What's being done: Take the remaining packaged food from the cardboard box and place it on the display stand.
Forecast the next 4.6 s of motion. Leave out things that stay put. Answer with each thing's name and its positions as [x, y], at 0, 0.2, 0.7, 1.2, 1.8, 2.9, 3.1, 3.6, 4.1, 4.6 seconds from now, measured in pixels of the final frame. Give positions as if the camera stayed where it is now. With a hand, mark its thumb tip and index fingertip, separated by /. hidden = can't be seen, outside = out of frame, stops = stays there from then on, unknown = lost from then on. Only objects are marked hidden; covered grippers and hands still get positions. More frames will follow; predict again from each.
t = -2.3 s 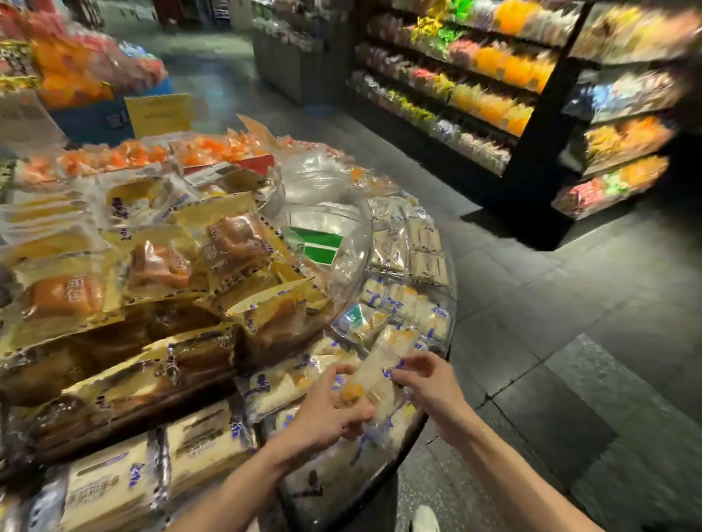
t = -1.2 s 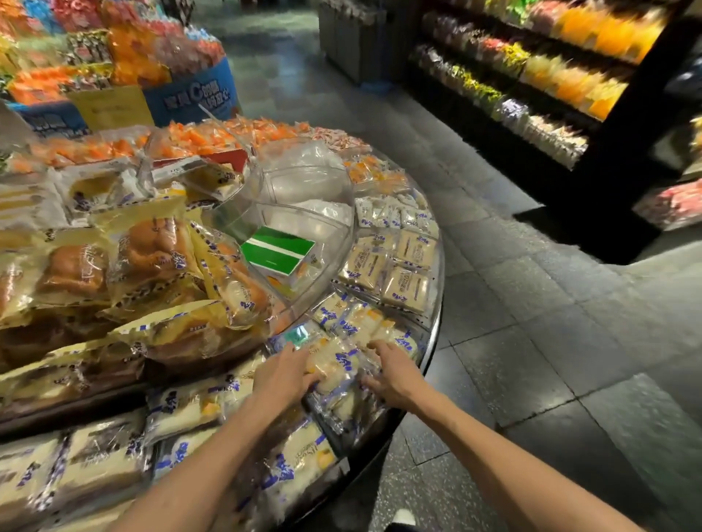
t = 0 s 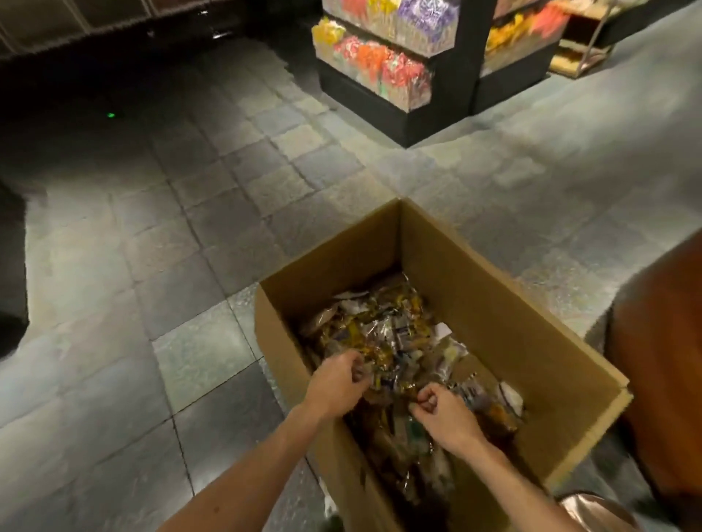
yellow packet of mini buns: hidden hidden hidden [369, 324] [378, 298] outside hidden hidden hidden hidden
small white and blue snack packet: hidden hidden hidden hidden [347, 309] outside hidden hidden hidden hidden
toast packet with blue stripe: hidden hidden hidden hidden [421, 320] outside outside hidden hidden hidden
yellow packet of mini buns: hidden hidden [415, 303] [410, 319] [431, 334] outside outside hidden hidden hidden
left hand: [371, 374]/[365, 362] [362, 324]/[352, 301] [363, 326]/[370, 289] [357, 323]/[369, 307] [386, 298]/[385, 298] outside unknown
right hand: [409, 404]/[417, 404] [407, 361]/[418, 360] [404, 294]/[431, 302] [393, 314]/[417, 329] [416, 324]/[438, 332] outside outside unknown

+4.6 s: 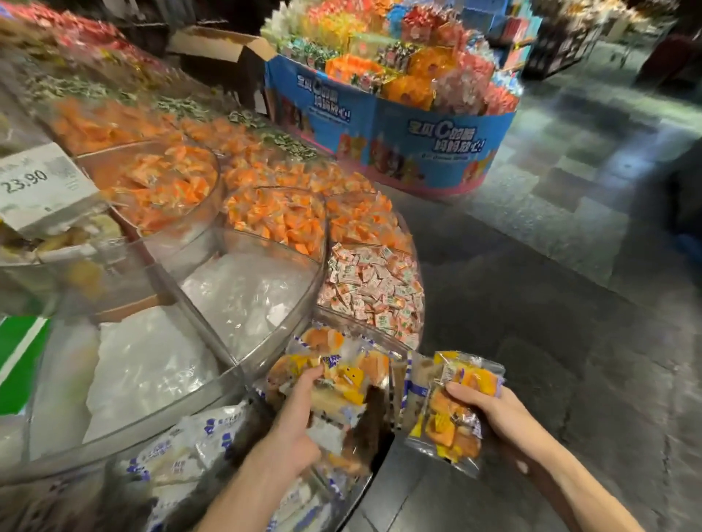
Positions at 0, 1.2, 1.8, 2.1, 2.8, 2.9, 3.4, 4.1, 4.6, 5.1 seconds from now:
yellow packet of mini buns: [340, 386] [330, 338] [335, 331] hidden hidden hidden hidden hidden hidden hidden
small white and blue snack packet: [329, 430] [390, 329] [388, 342] [335, 408] [200, 466] [198, 457] [229, 444] [235, 473] [217, 465] [174, 511]
beige toast packet: [399, 389] [367, 281] [355, 302] [306, 342] [273, 380] [276, 374] [296, 396] [286, 402] [293, 406] [278, 410]
toast packet with blue stripe: [418, 390] [374, 267] [362, 285] [316, 321] [291, 359] [298, 358] [315, 378] [305, 381] [317, 380] [313, 396]
yellow packet of mini buns: [458, 411] [394, 251] [381, 268] [343, 300] [332, 344] [338, 342] [354, 362] [344, 365] [360, 367] [353, 375]
left hand: [338, 363]/[346, 380] [343, 341]/[352, 344] [344, 358]/[349, 349] [298, 418]/[295, 402] [250, 468]/[214, 449] [278, 459]/[236, 432] [291, 466]/[252, 450] [205, 454]/[191, 455] [247, 459]/[237, 458] [317, 394]/[285, 391]
right hand: [443, 386]/[439, 380] [383, 249]/[370, 250] [375, 261]/[356, 273] [335, 301]/[317, 307] [316, 337]/[302, 336] [323, 336]/[309, 335] [339, 360]/[324, 350] [330, 359]/[315, 356] [362, 369]/[336, 367] [353, 379]/[324, 384]

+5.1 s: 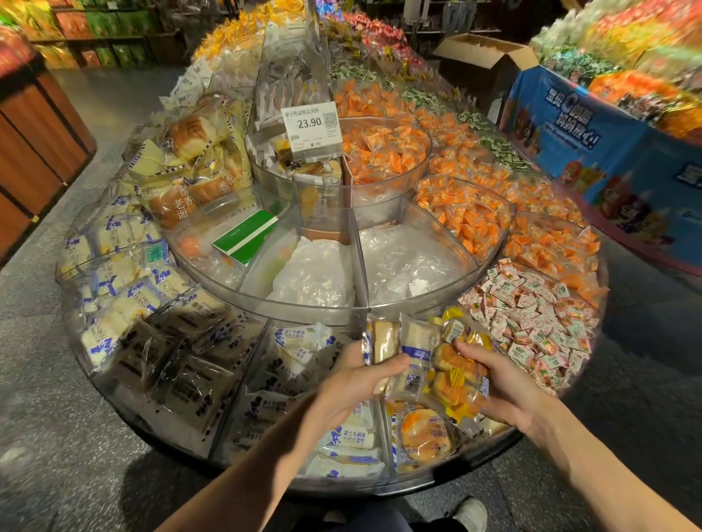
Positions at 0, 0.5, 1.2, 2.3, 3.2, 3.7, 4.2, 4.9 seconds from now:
beige toast packet: [383, 351] [355, 342] [307, 335] [300, 261] [318, 246] stops
toast packet with blue stripe: [416, 356] [423, 350] [362, 314] [336, 263] [335, 248] [309, 255] [306, 270] [303, 280]
yellow packet of mini buns: [461, 364] [471, 362] [402, 314] [360, 269] [361, 251] [360, 265] [381, 265] [391, 259]
left hand: [420, 359]/[394, 348] [353, 335]/[355, 331] [298, 327]/[299, 320] [281, 259]/[290, 251] [298, 246]/[305, 229] [301, 239]/[298, 233] [324, 271]/[318, 256] [372, 237]/[376, 257]
right hand: [459, 360]/[430, 357] [469, 355]/[444, 350] [396, 300]/[386, 309] [360, 256]/[353, 264] [357, 238]/[352, 249] [354, 252]/[351, 264] [379, 254]/[368, 261] [404, 235]/[389, 243]

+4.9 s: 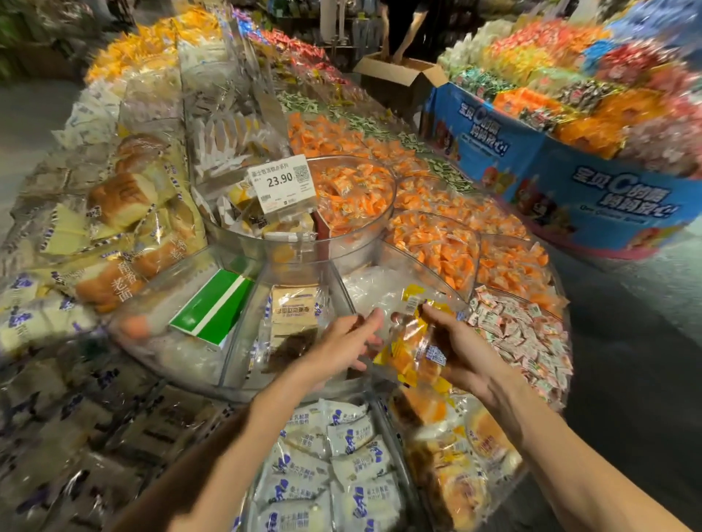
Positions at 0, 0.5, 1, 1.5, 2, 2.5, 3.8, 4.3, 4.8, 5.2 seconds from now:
yellow packet of mini buns: [419, 342] [488, 361] [491, 441] [469, 483] [489, 500] hidden hidden hidden hidden hidden
left hand: [383, 311]/[385, 328] [462, 366]/[468, 343] [498, 477]/[476, 419] [456, 508]/[439, 467] [443, 461]/[426, 459] unknown
right hand: [419, 306]/[407, 319] [538, 312]/[482, 363] [487, 442]/[474, 415] [465, 478]/[466, 452] [460, 467]/[452, 439] unknown

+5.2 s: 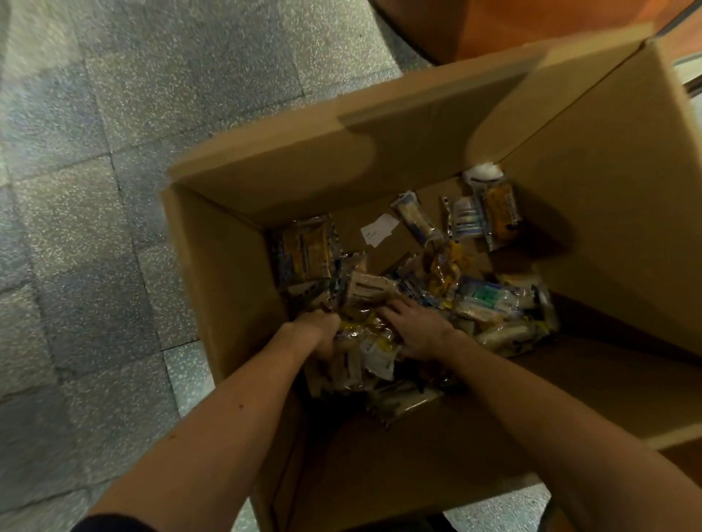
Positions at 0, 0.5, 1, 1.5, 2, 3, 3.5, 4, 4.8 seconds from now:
beige toast packet: [370, 291] [355, 295] [427, 273] outside hidden hidden hidden outside outside
white and yellow cake packet: [378, 349] [415, 299] [529, 289] hidden hidden hidden hidden hidden hidden
yellow packet of mini buns: hidden [371, 359] [405, 371] hidden hidden hidden hidden hidden hidden
yellow packet of mini buns: hidden [434, 351] [493, 383] outside hidden hidden hidden hidden hidden
left hand: [335, 370]/[337, 339] [355, 313]/[349, 286] [457, 297]/[451, 263] unknown
right hand: [385, 350]/[375, 304] [415, 298]/[413, 302] [507, 313]/[489, 300] outside unknown

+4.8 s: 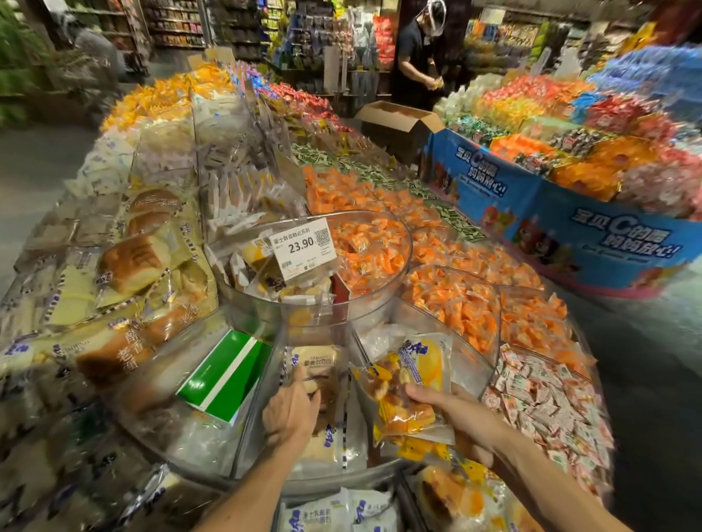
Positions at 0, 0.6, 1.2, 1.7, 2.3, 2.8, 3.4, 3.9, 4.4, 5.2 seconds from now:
beige toast packet: [318, 408] [319, 433] stops
white and yellow cake packet: [420, 384] [448, 371] [570, 427] [626, 447] [634, 464] [614, 478] [556, 505] outside outside outside
yellow packet of mini buns: [393, 397] [413, 391] [490, 478] [559, 521] outside outside outside outside outside hidden
yellow packet of mini buns: [417, 441] [437, 437] [572, 494] [639, 507] [656, 530] outside [621, 514] [582, 494] [580, 489] outside
left hand: [318, 384]/[298, 362] [413, 361]/[391, 342] [484, 449]/[423, 422] [548, 523]/[509, 462] [570, 525]/[534, 480] [542, 493]/[531, 504] [525, 490]/[507, 487] outside/[454, 528] outside outside/[553, 528]
right hand: [405, 392]/[396, 387] [425, 384]/[415, 379] [564, 439]/[542, 424] [618, 452]/[598, 439] [632, 474]/[600, 456] [612, 493]/[582, 473] [584, 499]/[586, 481] [569, 479]/[541, 448] [583, 499]/[551, 465] outside/[564, 495]

